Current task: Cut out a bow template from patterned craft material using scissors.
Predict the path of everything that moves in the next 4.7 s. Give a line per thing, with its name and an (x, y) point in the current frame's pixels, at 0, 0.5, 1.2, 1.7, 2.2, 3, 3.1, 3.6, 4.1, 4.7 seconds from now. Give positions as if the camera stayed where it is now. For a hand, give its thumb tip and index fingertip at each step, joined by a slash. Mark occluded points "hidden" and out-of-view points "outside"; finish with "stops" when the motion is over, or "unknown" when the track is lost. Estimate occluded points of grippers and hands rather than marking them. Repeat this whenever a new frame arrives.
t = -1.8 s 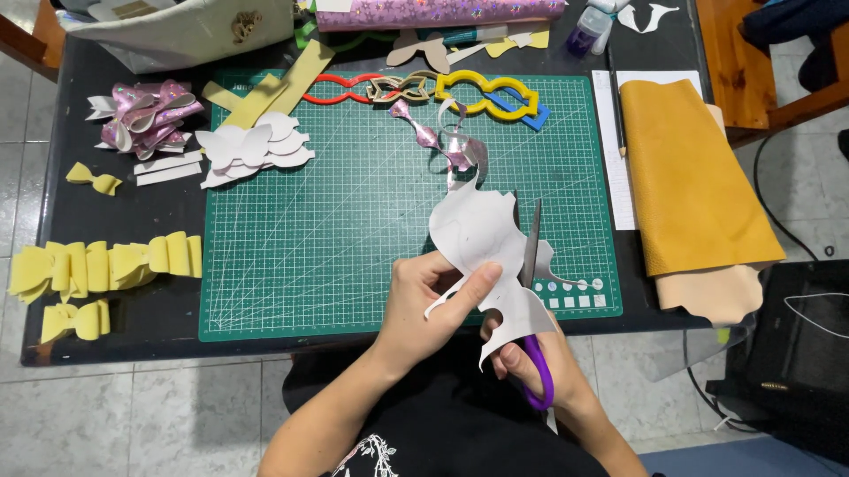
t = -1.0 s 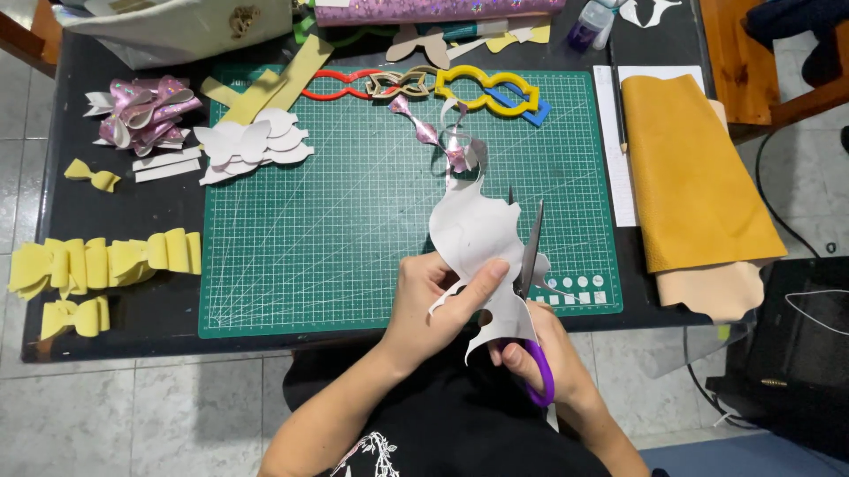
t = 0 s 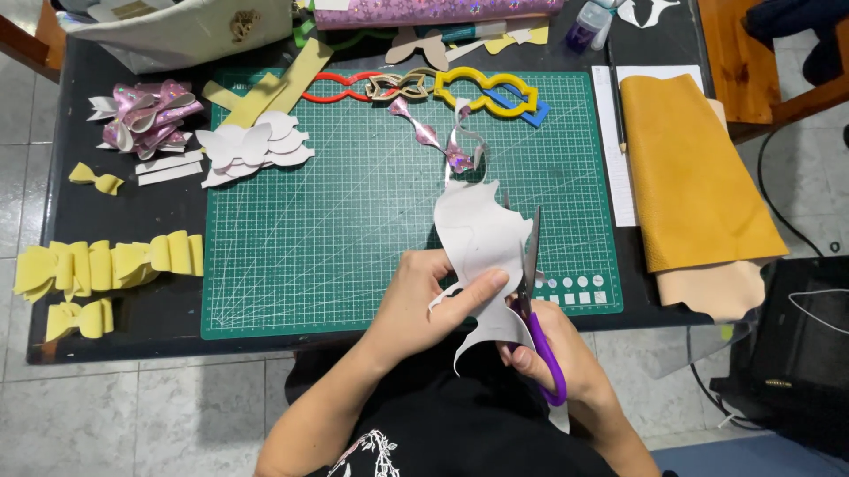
purple-handled scissors: (531, 315) (533, 319) (528, 318) (518, 318) (500, 315) (504, 314) (503, 314) (511, 318) (513, 317) (516, 310)
white-backed pink patterned craft material: (483, 245) (481, 246) (485, 231) (494, 236) (469, 223) (465, 230) stops
left hand: (502, 277)/(505, 275) (501, 278)/(488, 289) (479, 255)/(468, 204) (358, 223)/(437, 184) (487, 250)/(471, 279) (487, 263)/(476, 254) (479, 260)/(467, 242) (478, 265)/(457, 216) (479, 264)/(468, 236) (477, 266)/(460, 220)
right hand: (518, 354)/(510, 359) (513, 357)/(525, 366) (501, 353)/(516, 356) (496, 352)/(487, 350) (471, 357)/(475, 348) (495, 366)/(476, 345) (497, 366)/(480, 344) (506, 370)/(499, 353) (502, 367)/(506, 357) (505, 361)/(512, 342)

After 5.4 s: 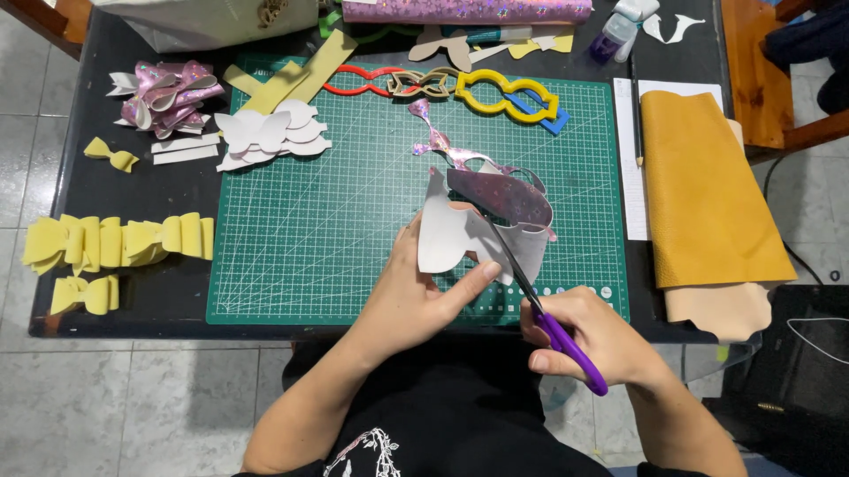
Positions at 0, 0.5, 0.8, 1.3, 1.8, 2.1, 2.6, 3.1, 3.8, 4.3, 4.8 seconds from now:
purple-handled scissors: (539, 310) (538, 317) (515, 336) (482, 334) (480, 330) (485, 329) (490, 333) (490, 335) (497, 335) (511, 337) (521, 332)
white-backed pink patterned craft material: (478, 228) (469, 233) (457, 253) (447, 280) (443, 280) (443, 274) (442, 277) (441, 282) (439, 288) stops
left hand: (493, 268)/(478, 217) (489, 276)/(472, 226) (470, 289)/(452, 268) (473, 288)/(452, 353) (467, 286)/(458, 347) (465, 288)/(465, 293) (460, 290)/(460, 288) (468, 289)/(454, 313) (466, 297)/(419, 337) (466, 305)/(416, 346) (462, 306)/(417, 343)
right hand: (525, 364)/(544, 344) (513, 375)/(547, 357) (492, 388)/(521, 372) (483, 397)/(450, 368) (482, 385)/(449, 362) (477, 386)/(460, 363) (475, 393)/(474, 372) (474, 394)/(466, 366) (480, 393)/(496, 371) (491, 402)/(521, 374) (502, 399)/(538, 369)

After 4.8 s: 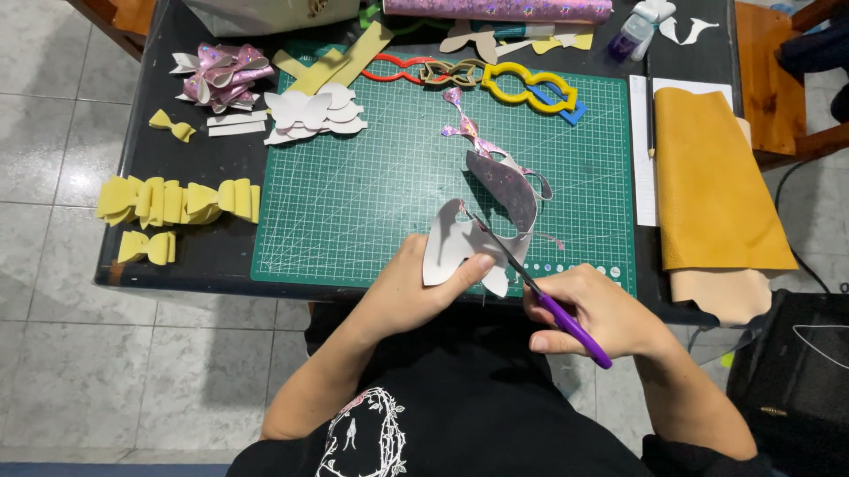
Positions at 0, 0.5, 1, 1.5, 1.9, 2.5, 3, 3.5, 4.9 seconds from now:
purple-handled scissors: (539, 291) (539, 291) (506, 290) (502, 290) (510, 289) (518, 294) (515, 281) (521, 281) (528, 264)
white-backed pink patterned craft material: (472, 241) (472, 241) (475, 239) (473, 242) (470, 240) (463, 238) (468, 224) (468, 224) (511, 182)
left hand: (490, 255)/(447, 289) (493, 257)/(453, 288) (498, 239)/(479, 296) (497, 235)/(484, 303) (496, 234)/(493, 291) (488, 236)/(491, 248) (493, 229)/(492, 266) (492, 224)/(456, 268) (499, 215)/(503, 224)
right hand: (520, 349)/(553, 328) (520, 345)/(555, 327) (497, 337)/(465, 319) (499, 327)/(464, 324) (498, 324)/(481, 325) (494, 337)/(502, 338) (493, 322)/(482, 310) (507, 341)/(507, 322) (502, 314)/(496, 294)

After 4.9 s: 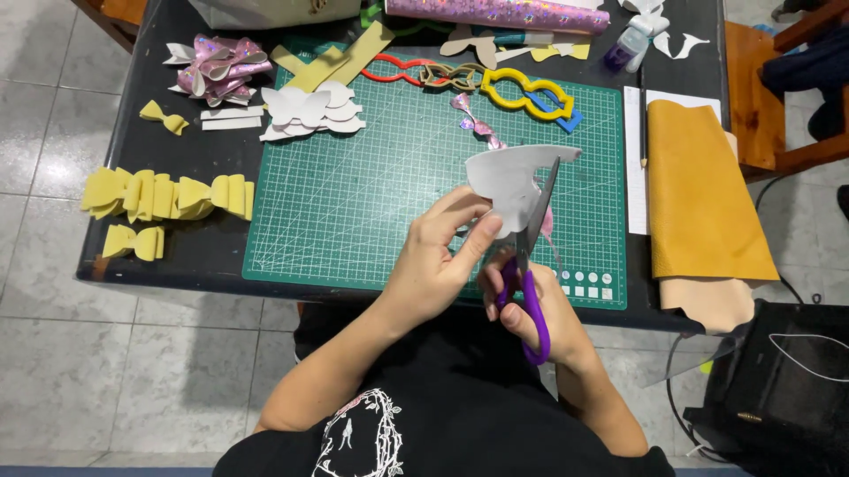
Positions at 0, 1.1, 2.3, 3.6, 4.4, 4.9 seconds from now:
purple-handled scissors: (524, 268) (535, 282) (541, 286) (552, 273) (545, 277) (513, 282)
white-backed pink patterned craft material: (511, 186) (521, 189) (536, 213) (535, 236) (534, 214) (517, 221)
left hand: (498, 217)/(501, 227) (497, 229)/(497, 237) (498, 237)/(493, 248) (504, 250)/(496, 259) (504, 236)/(500, 240) (507, 245)/(506, 252)
right hand: (498, 316)/(491, 297) (502, 332)/(516, 317) (519, 343)/(538, 321) (543, 335)/(574, 305) (528, 333)/(552, 317) (488, 331)/(489, 319)

